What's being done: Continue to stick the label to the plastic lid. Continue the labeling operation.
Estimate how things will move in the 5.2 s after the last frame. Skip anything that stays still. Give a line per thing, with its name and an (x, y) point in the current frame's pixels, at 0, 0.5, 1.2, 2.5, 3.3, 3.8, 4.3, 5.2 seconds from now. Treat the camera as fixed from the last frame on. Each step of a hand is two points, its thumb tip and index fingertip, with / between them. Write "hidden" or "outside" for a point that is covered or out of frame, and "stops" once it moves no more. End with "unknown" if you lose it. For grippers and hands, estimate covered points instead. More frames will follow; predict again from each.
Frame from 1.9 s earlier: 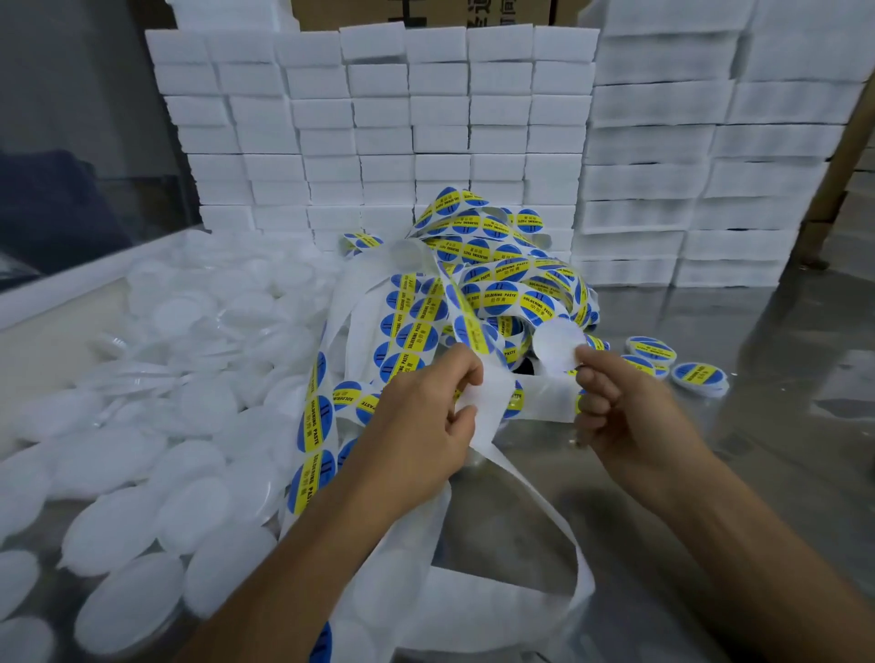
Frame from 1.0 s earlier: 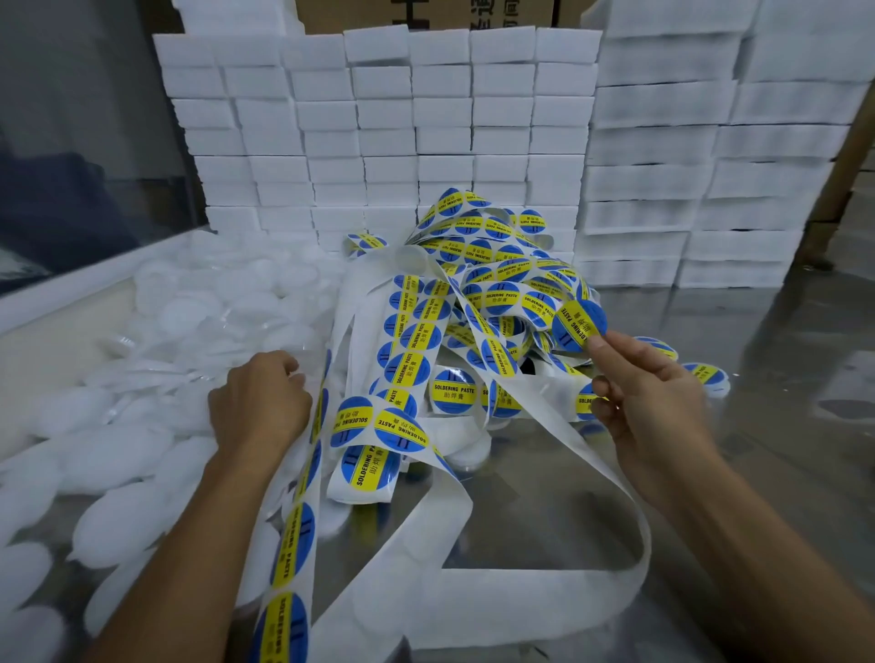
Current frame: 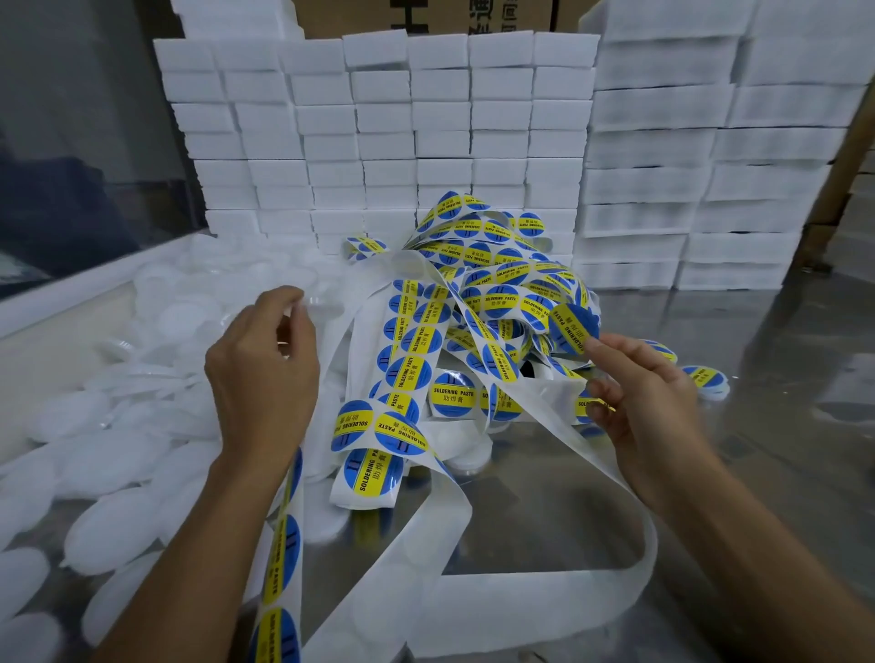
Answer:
round blue and yellow label: (573, 327) (566, 327) (494, 342) (474, 350) (515, 366) (523, 369) (526, 392) (509, 385)
white plastic lid: (297, 303) (377, 308) (461, 344) (470, 349) (512, 366) (519, 373) (525, 392) (510, 386)
left hand: (292, 305)/(298, 296) (359, 305)/(345, 274) (451, 352)/(443, 344) (458, 357)/(452, 347) (489, 373)/(510, 338) (505, 389)/(509, 374) (525, 407)/(521, 406) (490, 377)/(484, 358)
right hand: (577, 344)/(584, 339) (574, 340)/(577, 340) (536, 376)/(509, 350) (523, 384)/(495, 362) (507, 379)/(520, 333) (510, 366)/(507, 355) (518, 359)/(519, 384) (524, 368)/(520, 358)

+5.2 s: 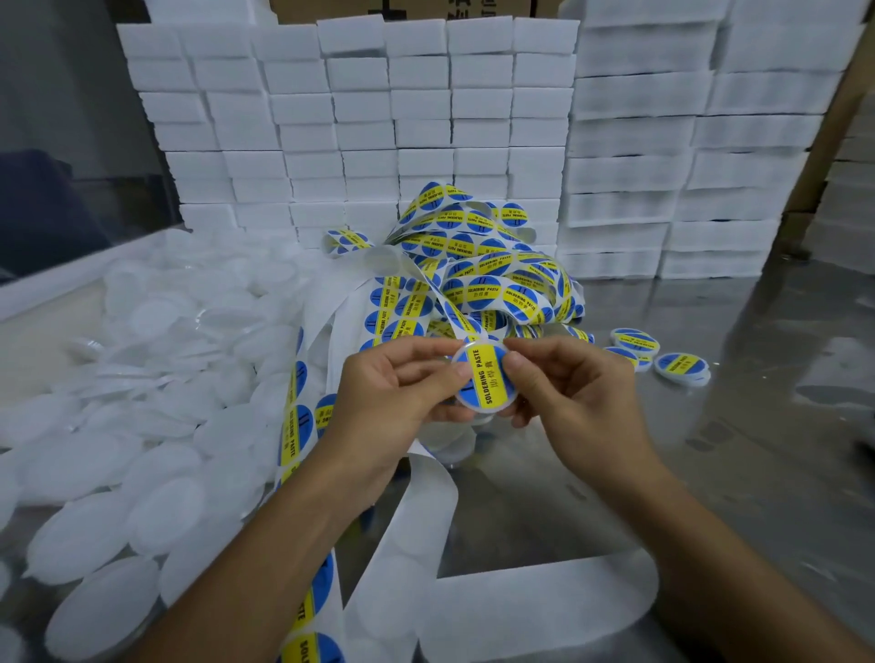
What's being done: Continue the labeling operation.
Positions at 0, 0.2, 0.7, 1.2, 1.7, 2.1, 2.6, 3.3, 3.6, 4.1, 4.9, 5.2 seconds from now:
label backing strip: (462, 323) (462, 323) (462, 323) (462, 323) (541, 396) (489, 387) (481, 394) (484, 382) (496, 392) stops
round blue and yellow label: (485, 376) (485, 373) (555, 336) (630, 361) stops
white plastic lid: (485, 377) (485, 373) (555, 336) (630, 364) stops
round blue and yellow label: hidden hidden (493, 361) (493, 361) (493, 361) (493, 361) (486, 364) (551, 332) (549, 316) (543, 321) (539, 328) (543, 319)
left hand: (469, 369)/(464, 349) (459, 375)/(467, 343) (475, 375)/(472, 357) (528, 436)/(535, 392) (536, 439)/(540, 378) (487, 385)/(467, 370) (478, 412)/(487, 366) (470, 403)/(483, 365) (407, 320)/(394, 335) (254, 388)/(241, 367) (221, 347)/(219, 349) (253, 318)/(261, 297)
right hand: (505, 358)/(500, 349) (494, 373)/(499, 340) (554, 346)/(560, 334) (630, 381)/(622, 388) (559, 372)/(560, 390) (504, 388)/(507, 382) (499, 384)/(497, 372) (562, 347)/(566, 352) (557, 340)/(561, 325) (555, 341)/(559, 324) (551, 338)/(558, 337) (551, 336)/(561, 333)

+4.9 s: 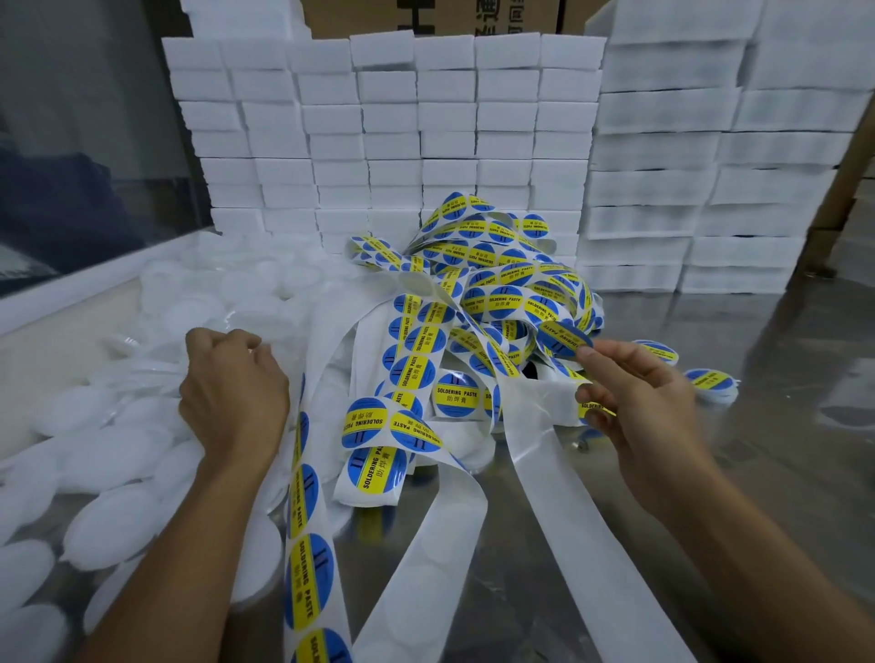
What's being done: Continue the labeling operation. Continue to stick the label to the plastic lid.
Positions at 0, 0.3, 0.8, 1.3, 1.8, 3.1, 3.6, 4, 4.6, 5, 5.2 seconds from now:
round blue and yellow label: (563, 339) (568, 331) (567, 332) (524, 296) (472, 326) (458, 340) (475, 344) (498, 366) (506, 386) (505, 389) (486, 377)
white plastic lid: hidden (284, 313) (376, 324) (402, 314) (434, 329) (450, 340) (470, 344) (495, 368) (502, 388) (502, 389) (484, 378)
left hand: (252, 347)/(249, 348) (286, 320)/(293, 301) (345, 318)/(365, 299) (396, 327)/(387, 305) (424, 339)/(422, 321) (452, 352)/(441, 337) (478, 365)/(465, 344) (489, 374)/(497, 339) (497, 382)/(501, 355) (493, 386)/(502, 363) (468, 360)/(476, 349)
right hand: (574, 350)/(582, 348) (575, 347)/(584, 345) (571, 349)/(582, 348) (544, 306)/(536, 315) (532, 341)/(492, 347) (515, 357)/(472, 359) (486, 365)/(486, 328) (515, 355)/(510, 359) (527, 351)/(503, 372) (530, 351)/(512, 379) (486, 381)/(491, 357)

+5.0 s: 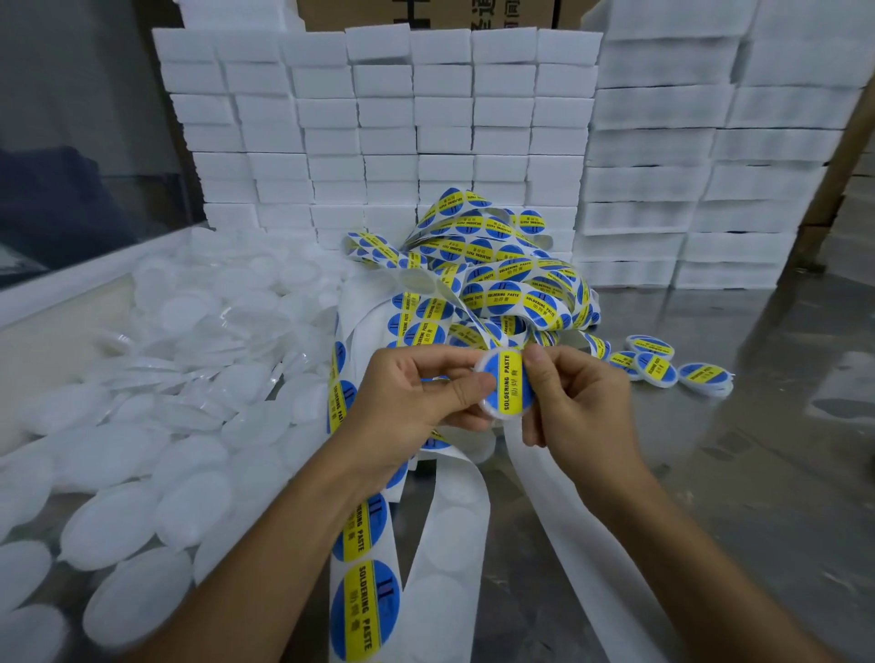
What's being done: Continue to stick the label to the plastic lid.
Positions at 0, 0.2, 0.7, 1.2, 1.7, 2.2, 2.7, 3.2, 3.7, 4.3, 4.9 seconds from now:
label backing strip: (522, 446) (522, 446) (522, 446) (522, 446) (522, 446) (522, 446) (502, 389) (497, 394) (493, 388) (495, 389) (485, 397)
round blue and yellow label: (509, 383) (490, 370) (477, 388) (611, 343) (634, 352) (667, 365) stops
white plastic lid: (506, 383) (489, 372) (475, 389) (611, 346) (635, 355) (667, 368) stops
round blue and yellow label: hidden hidden hidden hidden (508, 350) (508, 350) (508, 350) (508, 350) (498, 342) (551, 316) (544, 323)
left hand: (496, 380)/(504, 356) (470, 354)/(478, 343) (471, 349)/(474, 351) (505, 403)/(507, 357) (523, 441)/(528, 378) (524, 444)/(516, 384) (489, 390)/(470, 358) (495, 385)/(497, 366) (481, 382)/(504, 356) (489, 377)/(468, 356) (281, 373)/(244, 359)
right hand: (531, 345)/(513, 373) (488, 375)/(492, 352) (444, 424)/(467, 348) (583, 341)/(601, 332) (643, 380)/(650, 362) (531, 372)/(541, 361) (504, 381)/(505, 360) (499, 373)/(502, 351) (519, 357)/(515, 355) (570, 328)/(565, 330) (559, 336)/(566, 315)

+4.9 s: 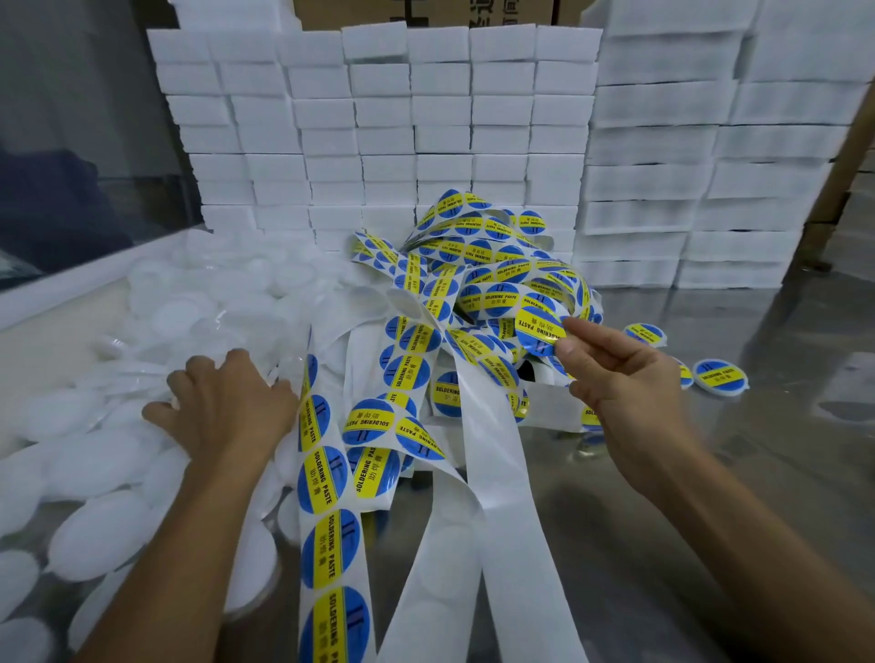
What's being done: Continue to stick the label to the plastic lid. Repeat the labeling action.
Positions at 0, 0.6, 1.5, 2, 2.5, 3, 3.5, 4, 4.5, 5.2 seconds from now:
round blue and yellow label: (540, 328) (552, 323) (471, 326) (464, 332) (467, 335) (475, 341) (494, 358) (505, 366) (530, 379) (479, 385)
white plastic lid: hidden hidden (446, 325) (455, 333) (460, 335) (470, 341) (490, 358) (502, 368) (531, 381) (481, 386)
left hand: (276, 377)/(239, 363) (277, 357)/(273, 359) (440, 336)/(443, 323) (447, 344)/(448, 329) (448, 348)/(446, 332) (468, 364)/(459, 353) (481, 371)/(482, 333) (504, 383)/(507, 330) (525, 412)/(532, 348) (474, 344)/(471, 357)
right hand: (558, 339)/(565, 318) (560, 336)/(567, 337) (520, 341)/(499, 331) (522, 350)/(493, 337) (520, 355)/(492, 343) (503, 363)/(496, 341) (507, 352)/(513, 330) (502, 337)/(508, 346) (536, 328)/(536, 365) (469, 405)/(483, 334)

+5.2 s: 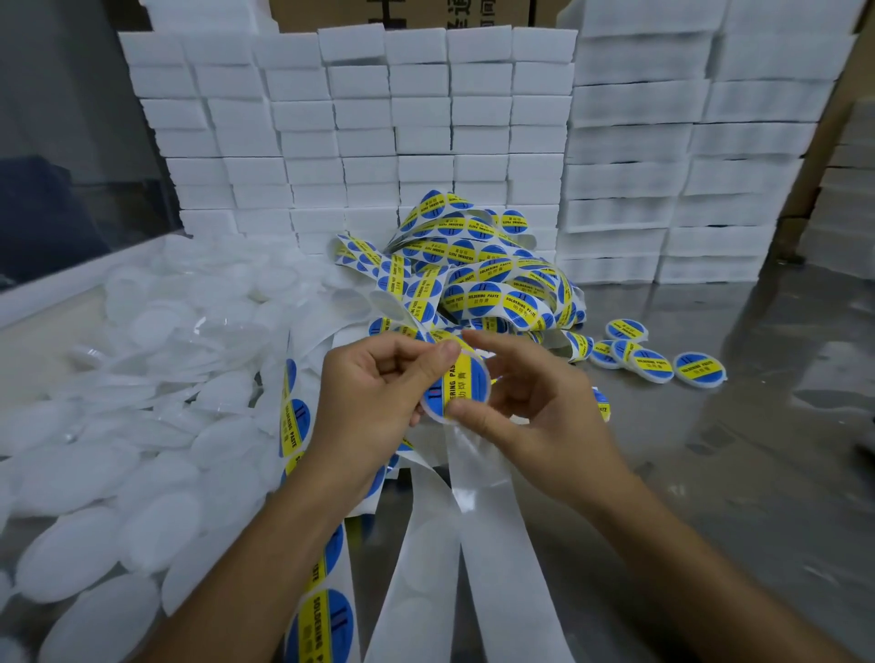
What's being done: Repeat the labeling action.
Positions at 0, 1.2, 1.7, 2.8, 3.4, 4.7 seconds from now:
label backing strip: (474, 458) (453, 404) (461, 401) (453, 389) (442, 402) (442, 402)
round blue and yellow label: (457, 384) hidden (649, 383) stops
white plastic lid: (455, 385) (630, 380) (649, 385) stops
round blue and yellow label: hidden (448, 355) (448, 355) (529, 330) (511, 333) (524, 332)
left hand: (452, 343)/(451, 357) (451, 409)/(450, 394) (451, 413)/(463, 383) (458, 378)/(414, 374) (288, 380)/(262, 380) (259, 323)/(255, 328)
right hand: (450, 404)/(462, 333) (627, 384)/(618, 394) (490, 377)/(497, 355) (549, 339)/(545, 341) (526, 348)/(534, 323) (536, 336)/(538, 340)

